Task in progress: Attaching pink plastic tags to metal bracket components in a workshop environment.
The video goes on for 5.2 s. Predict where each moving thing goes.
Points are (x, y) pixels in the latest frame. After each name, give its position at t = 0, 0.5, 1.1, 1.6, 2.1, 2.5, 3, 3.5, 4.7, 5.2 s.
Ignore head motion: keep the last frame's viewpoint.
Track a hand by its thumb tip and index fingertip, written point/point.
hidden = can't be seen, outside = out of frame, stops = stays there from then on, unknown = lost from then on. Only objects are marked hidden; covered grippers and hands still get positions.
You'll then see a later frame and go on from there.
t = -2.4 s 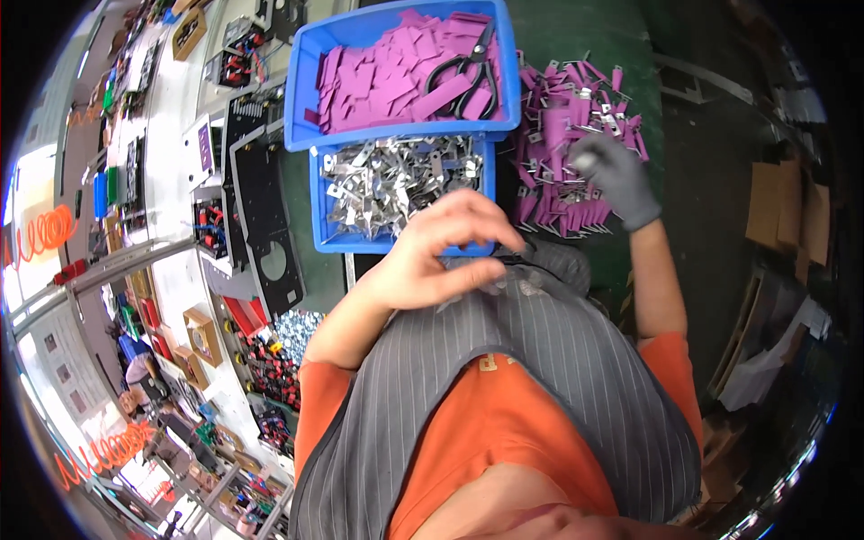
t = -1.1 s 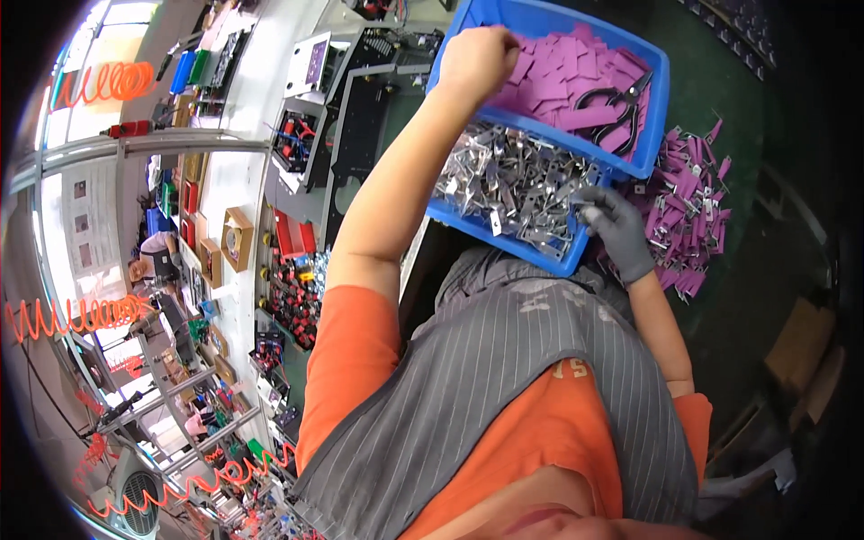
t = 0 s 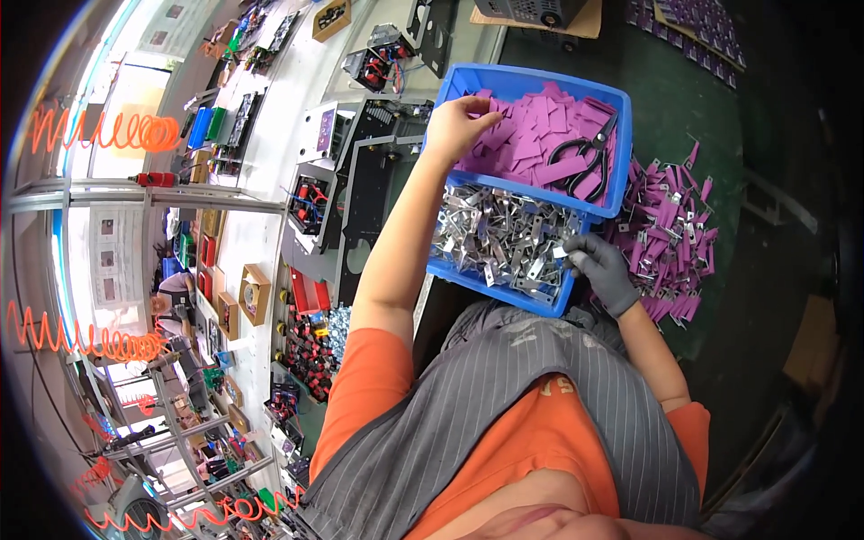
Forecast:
pink plastic sleeve: (491, 113) (525, 204) (544, 266) (686, 245) hidden hidden hidden hidden hidden hidden
bent metal bracket: (562, 251) (572, 235) (567, 264) (693, 227) hidden hidden hidden hidden hidden hidden
pink plastic sleeve: hidden hidden hidden hidden (511, 167) (475, 239) (509, 222) (509, 260) (521, 249) (527, 258)
left hand: (504, 117)/(491, 107) (530, 219)/(530, 194) (551, 283)/(553, 268) (523, 133)/(517, 122) (509, 175)/(506, 163) (469, 240)/(474, 240) (516, 233)/(507, 227) (516, 273)/(506, 255) (536, 266)/(531, 249) (535, 272)/(529, 255)
right hand: (578, 255)/(569, 247) (625, 246)/(610, 240) (585, 268)/(577, 257) (699, 226)/(703, 214) (540, 258)/(535, 243) (529, 238)/(529, 225) (549, 265)/(547, 253) (567, 232)/(557, 221) (545, 248)/(534, 235) (586, 232)/(562, 230)

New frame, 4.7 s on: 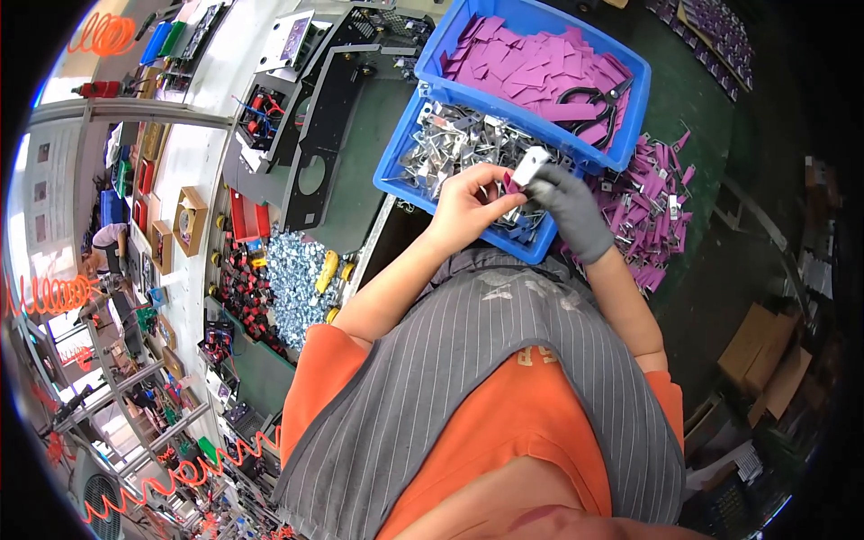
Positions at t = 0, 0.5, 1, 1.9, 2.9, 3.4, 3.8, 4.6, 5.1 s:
pink plastic sleeve: (510, 184) (515, 195) (516, 202) (665, 219) hidden hidden hidden hidden hidden
bent metal bracket: (531, 167) (561, 185) (557, 209) (676, 208) hidden hidden hidden hidden hidden
pink plastic sleeve: hidden hidden hidden hidden hidden (525, 107) (530, 176) (661, 130) hidden
bent metal bracket: hidden hidden hidden hidden hidden (551, 184) (590, 206) (661, 143) hidden
left hand: (525, 205)/(521, 186) (522, 211)/(517, 192) (523, 210)/(521, 192) (477, 189)/(477, 175) (510, 80)/(494, 68) (530, 127)/(520, 109) (531, 189)/(538, 164) (510, 179)/(522, 164) (489, 59)/(480, 53)
right hand: (536, 188)/(524, 173) (593, 179)/(563, 172) (591, 190)/(566, 187) (675, 212)/(682, 205) (523, 187)/(525, 179) (577, 203)/(567, 189) (635, 237)/(615, 225) (666, 147)/(668, 142) (501, 209)/(504, 175)

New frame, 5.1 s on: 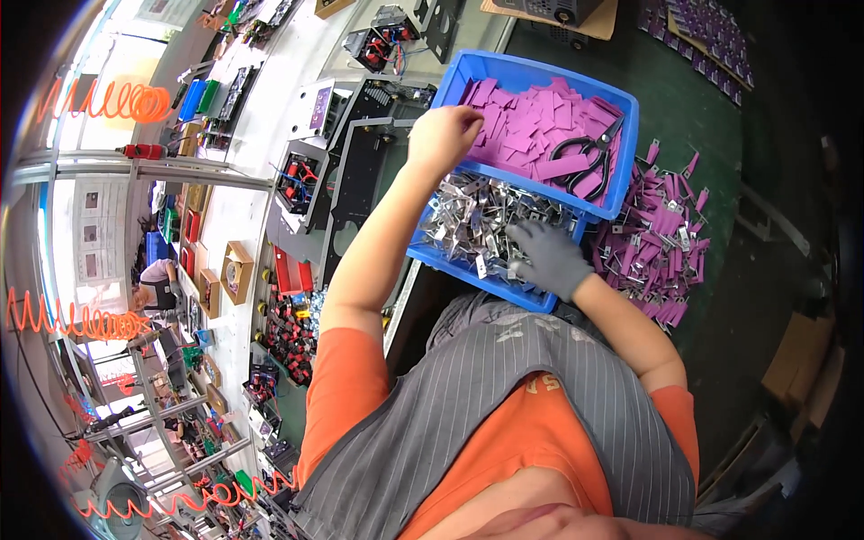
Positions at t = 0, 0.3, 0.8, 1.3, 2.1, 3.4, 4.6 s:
pink plastic sleeve: hidden hidden (506, 140) (498, 143) (480, 224) (505, 246) hidden
bent metal bracket: hidden hidden hidden hidden (518, 263) (552, 243) hidden
left hand: (487, 124)/(479, 119) (497, 122)/(477, 122) (511, 130)/(508, 130) (495, 138)/(493, 138) (486, 240)/(481, 219) (515, 259)/(514, 234) (524, 150)/(511, 132)
right hand: (513, 264)/(514, 232) (509, 265)/(514, 236) (519, 248)/(511, 231) (552, 240)/(541, 232) (520, 272)/(522, 263) (584, 230)/(568, 222) (612, 230)/(617, 222)

